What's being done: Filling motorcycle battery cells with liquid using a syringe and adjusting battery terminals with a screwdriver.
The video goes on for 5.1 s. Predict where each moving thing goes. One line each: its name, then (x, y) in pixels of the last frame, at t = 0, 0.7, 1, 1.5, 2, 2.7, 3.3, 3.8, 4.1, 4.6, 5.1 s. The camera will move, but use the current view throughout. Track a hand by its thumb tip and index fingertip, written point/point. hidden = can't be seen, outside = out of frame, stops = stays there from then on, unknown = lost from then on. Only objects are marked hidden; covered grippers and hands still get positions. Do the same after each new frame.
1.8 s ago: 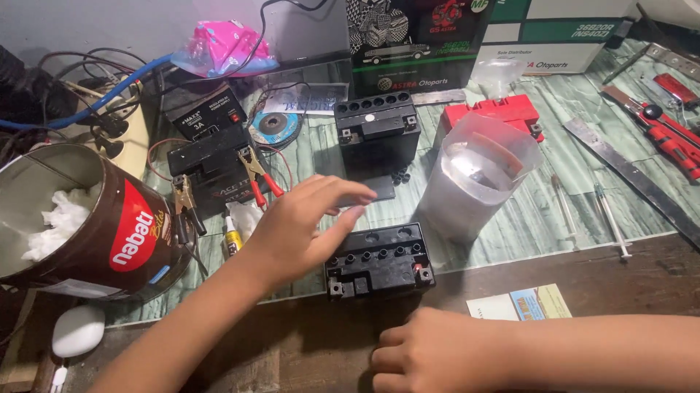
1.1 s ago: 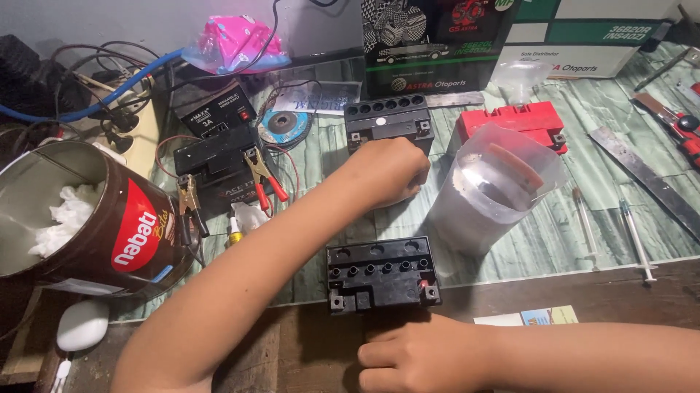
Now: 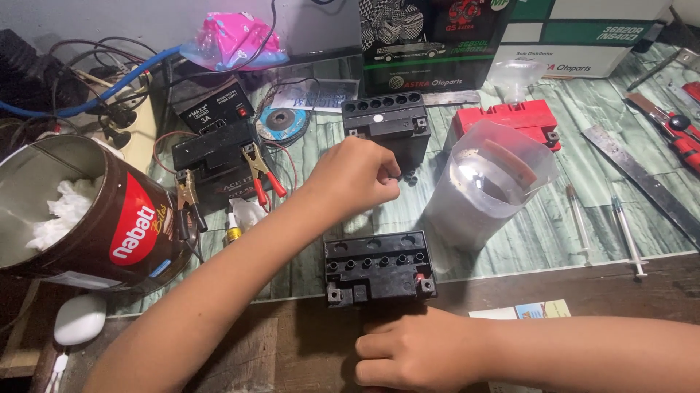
small black battery cell cap: (396, 179) (340, 259) (337, 266) (336, 266) (334, 267) (335, 265) (335, 265) (335, 265) (335, 265) hidden hidden
small black battery cell cap: hidden hidden hidden hidden hidden hidden hidden hidden (406, 178) (356, 240) (340, 277)
left hand: (385, 184)/(394, 178) (322, 266)/(331, 258) (327, 273)/(334, 264) (327, 280)/(332, 266) (330, 280)/(321, 275) (351, 222)/(357, 219) (377, 166)/(380, 181) (381, 174)/(385, 181) (387, 184)/(390, 181) (352, 249)/(355, 239) (334, 283)/(342, 278)
right hand: (364, 373)/(379, 371) (355, 390)/(378, 374) stops

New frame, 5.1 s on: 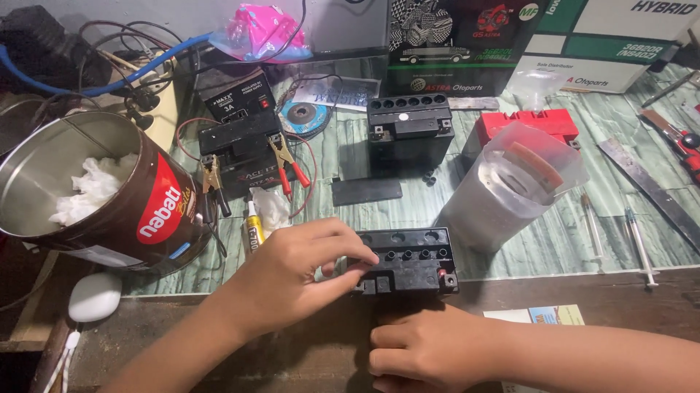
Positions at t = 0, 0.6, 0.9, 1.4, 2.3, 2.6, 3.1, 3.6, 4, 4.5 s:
left hand: (364, 270)/(373, 265) (364, 280)/(375, 267) (366, 265)/(373, 255) (372, 268)/(373, 256) (372, 264)/(373, 256) (382, 283)/(371, 257) (383, 302)/(373, 250) (399, 303)/(372, 258) (406, 297)/(369, 264) (398, 244)/(386, 222)

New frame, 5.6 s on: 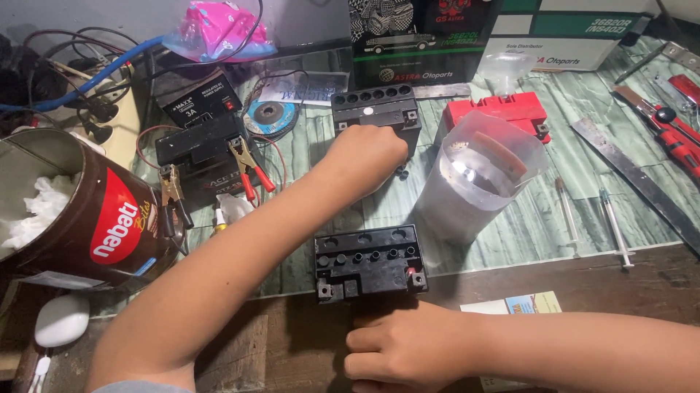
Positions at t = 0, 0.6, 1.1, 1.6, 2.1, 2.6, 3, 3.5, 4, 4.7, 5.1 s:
small black battery cell cap: hidden hidden (378, 180) (348, 226) (351, 253) (359, 255) (362, 257) (361, 257) hidden hidden (361, 255)
left hand: (369, 159)/(378, 169) (382, 177)/(382, 167) (372, 189)/(379, 179) (342, 239)/(354, 224) (344, 257)/(341, 254) (353, 258)/(351, 254) (355, 263)/(345, 260) (360, 273)/(343, 270) (351, 283)/(355, 265) (358, 280)/(350, 262) (385, 185)/(397, 174)

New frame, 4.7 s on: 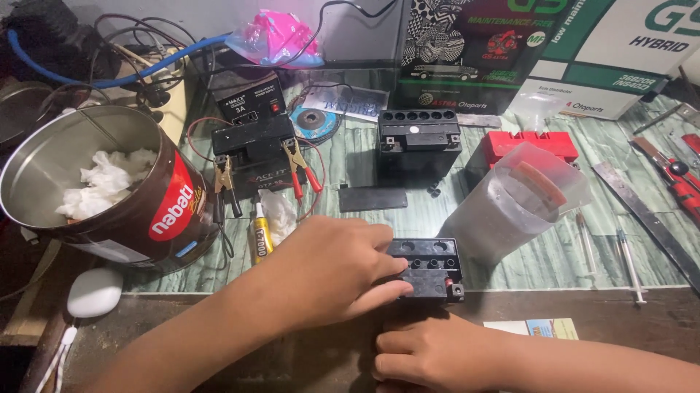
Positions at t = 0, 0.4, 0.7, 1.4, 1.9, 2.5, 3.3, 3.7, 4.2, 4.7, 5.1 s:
small black battery cell cap: hidden hidden hidden (431, 203) (434, 198) (409, 252) (420, 266) stops
left hand: (404, 285)/(394, 268) (421, 201)/(432, 192) (416, 191)/(414, 197) (426, 200)/(425, 203) (434, 206)/(435, 199) (403, 253)/(412, 248) (416, 268)/(421, 264) (416, 250)/(407, 263) (423, 285)/(407, 268) (433, 299)/(390, 275) (433, 293)/(390, 279)
right hand: (376, 386)/(397, 370) (384, 377)/(391, 371) (385, 371)/(394, 368) (387, 365)/(395, 367) (378, 386)/(397, 370) stops

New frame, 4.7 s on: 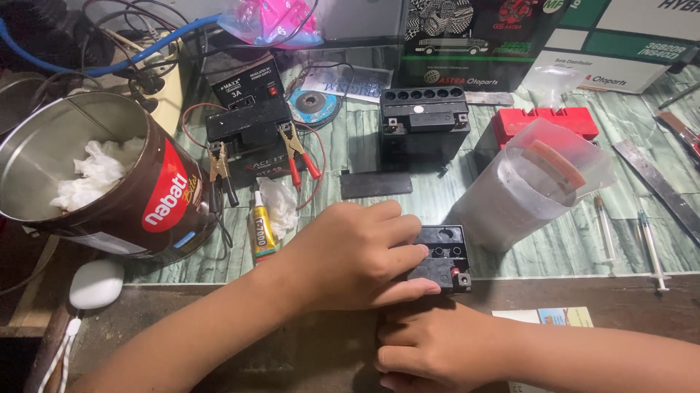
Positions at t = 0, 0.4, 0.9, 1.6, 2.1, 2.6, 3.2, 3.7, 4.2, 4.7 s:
left hand: (438, 289)/(393, 264) (438, 282)/(393, 267) (439, 188)/(447, 187) (426, 159)/(439, 174) (424, 154)/(432, 169) (435, 168)/(443, 176) (440, 251)/(442, 254) (436, 251)/(440, 250) (435, 263)/(431, 257) (448, 248)/(430, 247)

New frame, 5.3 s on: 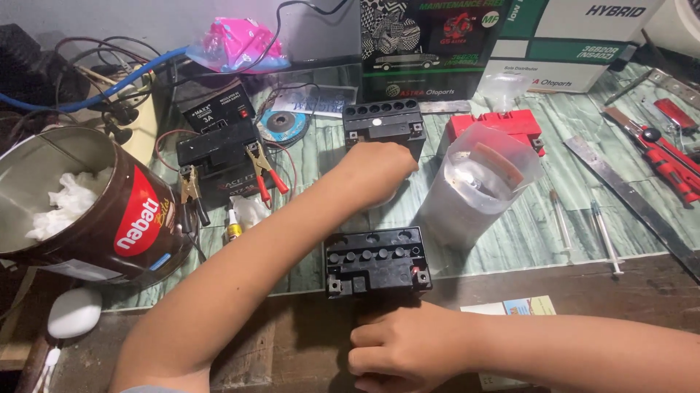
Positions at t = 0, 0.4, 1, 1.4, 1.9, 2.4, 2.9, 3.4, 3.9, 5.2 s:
black motorcycle battery with red-marked terminal: (376, 263) (376, 263) (376, 263) (376, 263) (376, 263) (376, 263) (376, 263) (385, 282) (361, 274) (356, 278)
small black battery cell cap: hidden (404, 183) (404, 180) (421, 248) (416, 249) (415, 249) (414, 249) (414, 249) (414, 249) hidden
left hand: (382, 171)/(395, 182) (389, 182)/(405, 184) (394, 187)/(406, 182) (400, 236)/(407, 247) (409, 247)/(412, 248) (412, 245)/(407, 244) (425, 278)/(392, 267) (375, 315)/(387, 256) (349, 310)/(339, 259) (343, 318)/(329, 233)
right hand: (358, 378)/(371, 365) (358, 378)/(370, 363) (357, 378)/(375, 361) (354, 379)/(376, 362) (354, 379)/(374, 361) (355, 378)/(374, 361) (358, 378)/(374, 362) (368, 378)/(388, 369) (418, 300)/(422, 256) (414, 316)/(404, 251)

